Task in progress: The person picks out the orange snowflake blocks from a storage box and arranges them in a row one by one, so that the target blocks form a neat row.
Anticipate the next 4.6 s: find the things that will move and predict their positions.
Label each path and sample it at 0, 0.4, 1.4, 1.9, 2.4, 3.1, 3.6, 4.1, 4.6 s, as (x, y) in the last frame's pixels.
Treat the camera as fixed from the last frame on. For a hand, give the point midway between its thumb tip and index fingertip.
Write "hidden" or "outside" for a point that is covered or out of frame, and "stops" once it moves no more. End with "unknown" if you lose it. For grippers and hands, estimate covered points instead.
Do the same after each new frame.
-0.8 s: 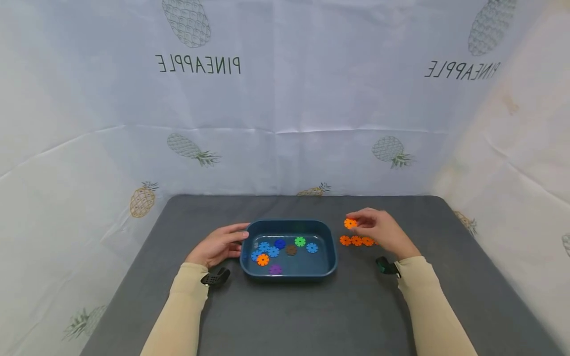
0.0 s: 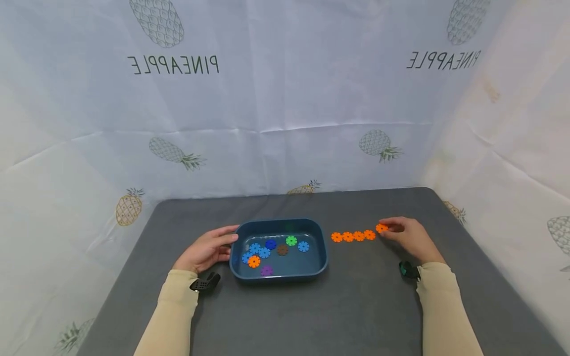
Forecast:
right hand: (382, 230) (382, 235) (381, 236) (381, 235) (378, 232) (279, 231) (244, 261) stops

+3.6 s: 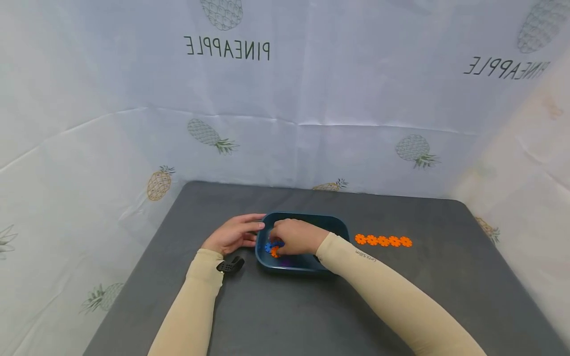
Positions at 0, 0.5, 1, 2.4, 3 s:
orange snowflake block: (276, 251) (276, 250) (275, 250) (336, 218) (403, 231)
right hand: (272, 252) (271, 256) (271, 255) (338, 220) (405, 232)

